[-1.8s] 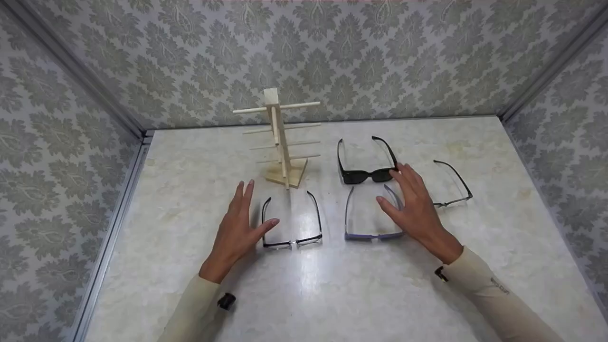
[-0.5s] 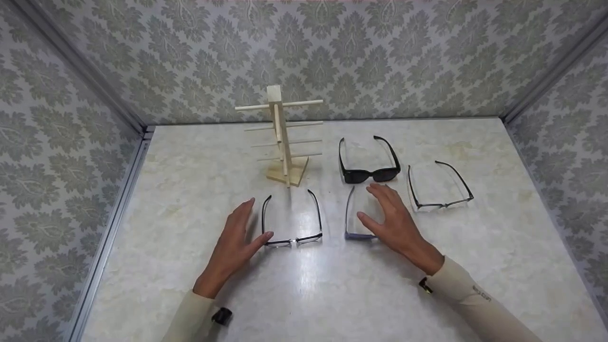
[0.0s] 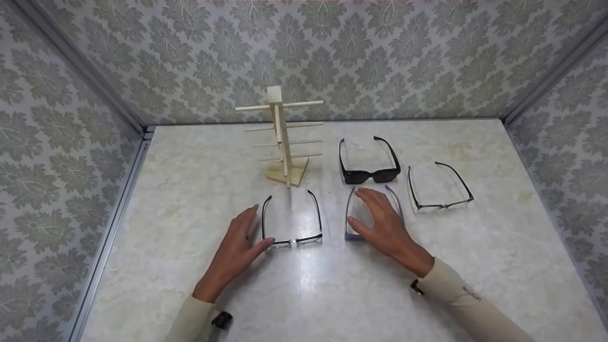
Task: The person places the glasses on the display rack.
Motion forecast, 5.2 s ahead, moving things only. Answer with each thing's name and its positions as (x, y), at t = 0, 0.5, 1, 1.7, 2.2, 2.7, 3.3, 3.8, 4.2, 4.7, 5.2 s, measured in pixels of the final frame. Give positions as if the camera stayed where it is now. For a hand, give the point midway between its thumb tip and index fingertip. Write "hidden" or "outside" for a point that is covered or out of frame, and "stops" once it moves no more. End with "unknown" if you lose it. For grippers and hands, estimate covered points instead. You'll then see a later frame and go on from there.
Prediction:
black half-rim eyeglasses: (293, 241) (293, 241) (293, 241) (293, 241) (293, 241) (293, 241) (293, 240) (296, 237) (296, 235) (294, 233) (295, 229)
left hand: (261, 220) (264, 225) (267, 229) (268, 232) (268, 232) (268, 232) (268, 232) (268, 229) (269, 227) (267, 225) (267, 221)
right hand: (347, 204) (338, 207) (330, 211) (316, 219) (314, 222) (313, 226) (313, 227) (314, 223) (314, 221) (312, 218) (313, 215)

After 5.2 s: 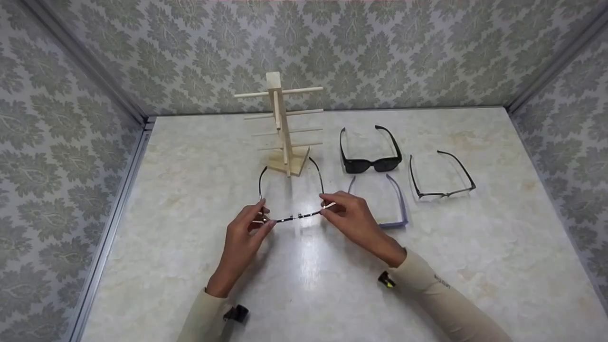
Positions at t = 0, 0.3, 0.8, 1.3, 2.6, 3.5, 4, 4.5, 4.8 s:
black half-rim eyeglasses: (295, 218) (294, 214) (291, 210) (289, 204) (283, 187) (284, 178) (284, 173) stops
left hand: (267, 209) (265, 206) (262, 200) (257, 195) (251, 178) (254, 169) (255, 162) stops
right hand: (314, 203) (313, 199) (312, 194) (309, 189) (303, 173) (303, 166) (304, 161) stops

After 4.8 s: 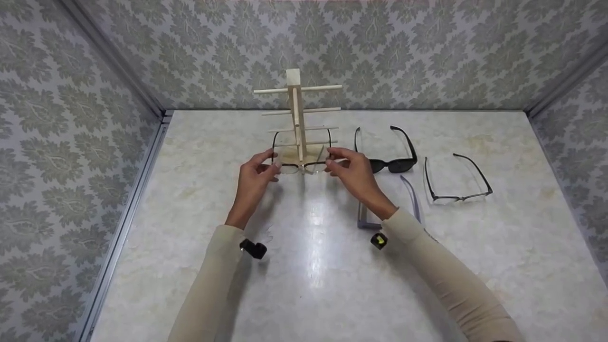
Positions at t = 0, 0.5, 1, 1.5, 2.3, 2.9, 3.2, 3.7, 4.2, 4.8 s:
left hand: (273, 154) (274, 155) (275, 157) (275, 157) (268, 166) (272, 182) (277, 192) (293, 204) (309, 207) (324, 208)
right hand: (320, 154) (321, 156) (321, 157) (322, 157) (332, 160) (343, 170) (353, 176) (374, 185) (401, 190) (414, 203)

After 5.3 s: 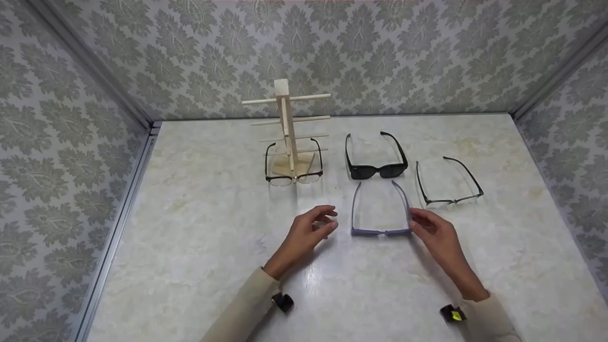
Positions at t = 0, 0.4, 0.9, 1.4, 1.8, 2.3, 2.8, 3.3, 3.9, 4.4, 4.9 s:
purple-framed sunglasses: (381, 233) (381, 233) (381, 233) (382, 234) (380, 237) (378, 234) (370, 230) (356, 227) (339, 223) (330, 220) (318, 216)
left hand: (331, 214) (339, 213) (347, 214) (352, 220) (351, 223) (347, 220) (340, 216) (326, 214) (309, 210) (299, 209) (286, 205)
right hand: (403, 213) (402, 216) (400, 221) (399, 221) (399, 222) (397, 220) (389, 216) (375, 212) (359, 207) (350, 202) (338, 196)

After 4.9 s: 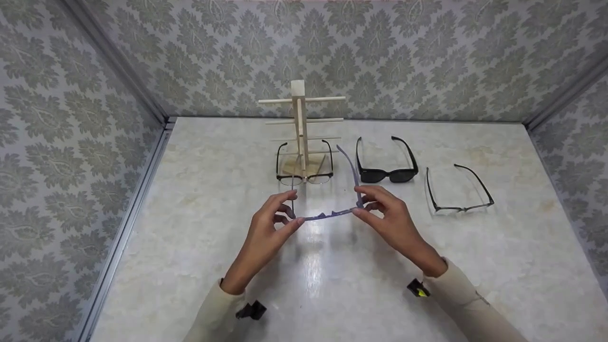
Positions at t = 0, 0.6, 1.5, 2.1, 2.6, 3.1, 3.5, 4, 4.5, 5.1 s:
purple-framed sunglasses: (328, 216) (314, 205) (309, 190) (308, 179) (307, 173) (305, 164) (305, 157) (303, 156) (303, 160) (303, 162)
left hand: (296, 204) (282, 193) (278, 175) (278, 162) (276, 156) (273, 148) (272, 141) (273, 139) (273, 144) (273, 147)
right hand: (348, 198) (334, 187) (330, 174) (330, 166) (328, 159) (325, 150) (324, 143) (323, 142) (322, 145) (321, 149)

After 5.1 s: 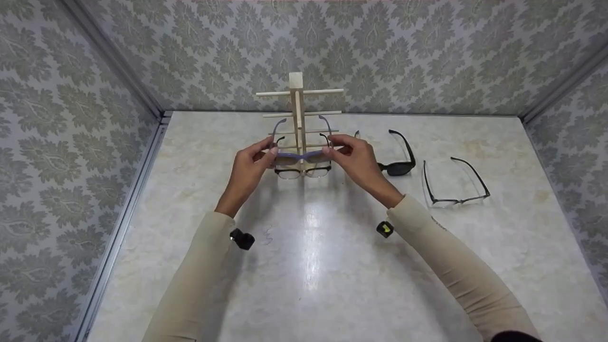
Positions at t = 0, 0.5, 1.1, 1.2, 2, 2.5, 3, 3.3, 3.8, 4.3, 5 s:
left hand: (271, 140) (265, 139) (264, 170) (267, 174) (294, 188) (318, 189) (337, 187) (347, 188) (369, 189) (388, 191) (411, 191)
right hand: (319, 142) (326, 138) (351, 156) (355, 159) (383, 172) (413, 171) (443, 175) (458, 177) (476, 181) (478, 187) (474, 190)

